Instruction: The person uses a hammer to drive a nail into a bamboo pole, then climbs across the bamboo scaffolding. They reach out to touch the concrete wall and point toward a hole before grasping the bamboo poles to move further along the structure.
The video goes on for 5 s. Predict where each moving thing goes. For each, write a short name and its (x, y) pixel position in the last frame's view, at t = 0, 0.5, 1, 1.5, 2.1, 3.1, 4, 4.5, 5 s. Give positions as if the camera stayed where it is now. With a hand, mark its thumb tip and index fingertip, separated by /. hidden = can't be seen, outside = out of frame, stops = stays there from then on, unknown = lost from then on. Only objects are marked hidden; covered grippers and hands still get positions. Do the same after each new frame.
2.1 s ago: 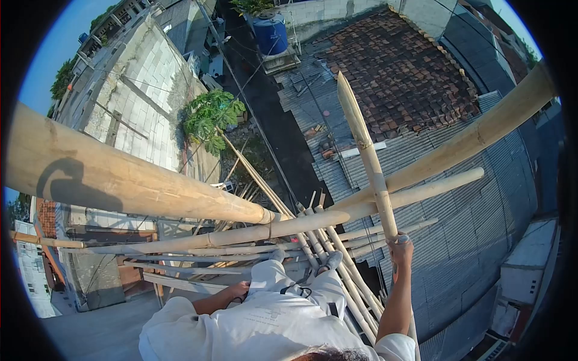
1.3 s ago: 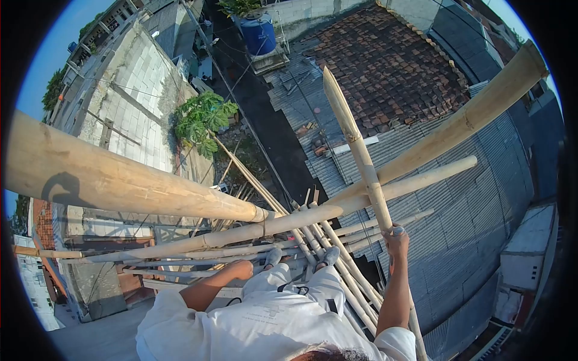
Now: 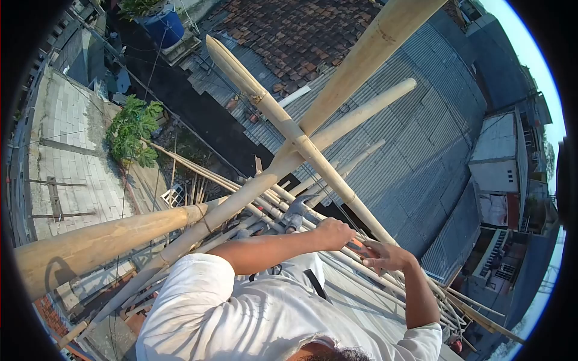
claw hammer with orange handle: (327, 230) (399, 167) (351, 164) (409, 193) (372, 294) (385, 265) (277, 215) hidden hidden
long bamboo pole with slanted tip: (372, 224) (372, 224) (344, 202) (351, 230) (389, 249) (387, 250) (381, 231) (348, 219) (343, 218)
left hand: (342, 241)/(344, 237) (339, 202)/(327, 194) (338, 199)/(336, 193) (325, 222)/(323, 214) (326, 218)/(327, 211) (347, 224)/(349, 214) (339, 205)/(341, 197) (335, 200)/(334, 184) (334, 200)/(333, 184)
right hand: (368, 260)/(366, 243) (398, 199)/(394, 208) (358, 199)/(361, 201) (388, 220)/(391, 222) (350, 299)/(351, 302) (387, 263)/(379, 255) (281, 223)/(280, 224) (281, 213)/(280, 212) (283, 215)/(283, 214)

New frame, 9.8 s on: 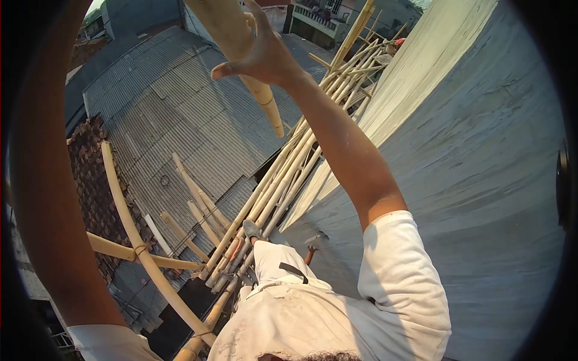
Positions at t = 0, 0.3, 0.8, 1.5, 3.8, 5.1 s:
long bamboo pole with slanted tip: (226, 27) (208, 3) outside (206, 79) hidden hidden
right hand: (211, 75)/(242, 22) (210, 54)/(230, 24) (153, 16)/outside (264, 178)/(316, 116) unknown

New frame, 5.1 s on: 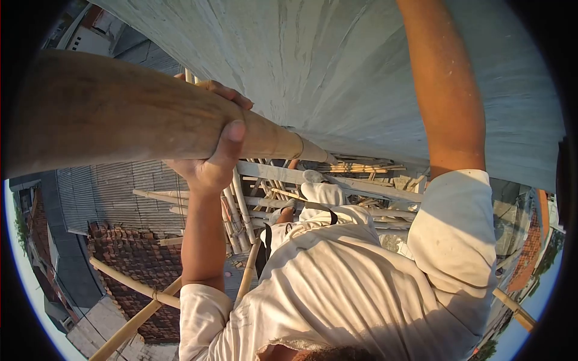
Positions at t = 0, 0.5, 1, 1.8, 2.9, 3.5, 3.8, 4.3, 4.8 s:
long bamboo pole with slanted tip: hidden hidden (376, 52) (548, 122) (455, 159) (477, 162) (462, 174) (447, 162) (442, 141)

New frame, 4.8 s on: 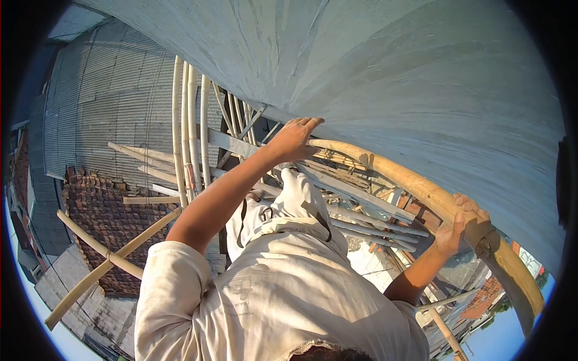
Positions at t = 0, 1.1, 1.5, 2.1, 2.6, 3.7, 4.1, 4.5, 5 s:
long bamboo pole with slanted tip: (411, 182) (370, 175) hidden hidden hidden hidden hidden hidden hidden
left hand: (316, 151)/(319, 121) (183, 293)/(176, 301) (215, 297)/(210, 308) (249, 304)/(245, 311) stops
right hand: (458, 219)/(481, 213) (417, 186)/(425, 190) (357, 178)/(366, 165) (241, 100)/(236, 72) (247, 35)/(238, 20) (245, 41)/(235, 26) (248, 39)/(235, 25) (249, 37)/(238, 27) unknown

